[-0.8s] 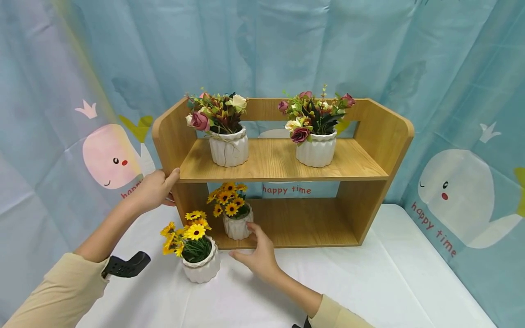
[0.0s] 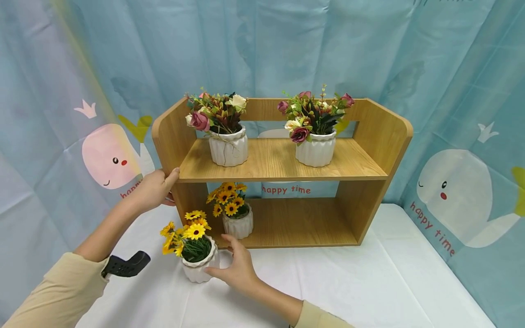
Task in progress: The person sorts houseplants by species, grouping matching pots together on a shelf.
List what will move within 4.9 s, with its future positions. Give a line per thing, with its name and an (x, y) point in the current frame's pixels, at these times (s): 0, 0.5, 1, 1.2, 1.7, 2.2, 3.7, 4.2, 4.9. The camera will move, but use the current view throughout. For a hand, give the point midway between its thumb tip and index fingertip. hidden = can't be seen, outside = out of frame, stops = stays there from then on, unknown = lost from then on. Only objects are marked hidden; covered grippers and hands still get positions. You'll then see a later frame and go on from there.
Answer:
yellow daisies in white pot: (197, 254) (196, 254) (195, 253) (195, 253) (195, 257) (193, 256) (235, 266) (256, 258) (278, 239)
right hand: (206, 254) (195, 258) (191, 258) (191, 258) (194, 260) (189, 261) (233, 270) (254, 261) (278, 242)

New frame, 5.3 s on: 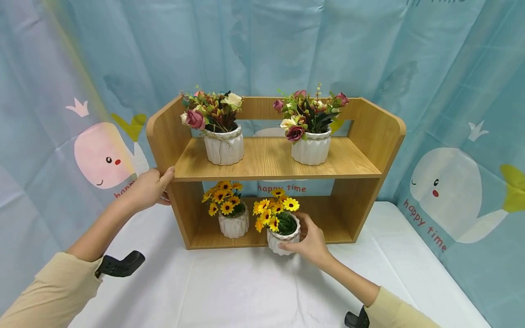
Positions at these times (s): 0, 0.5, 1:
yellow daisies in white pot: (281, 227) (288, 216) (294, 210)
right hand: (281, 231) (288, 219) (292, 212)

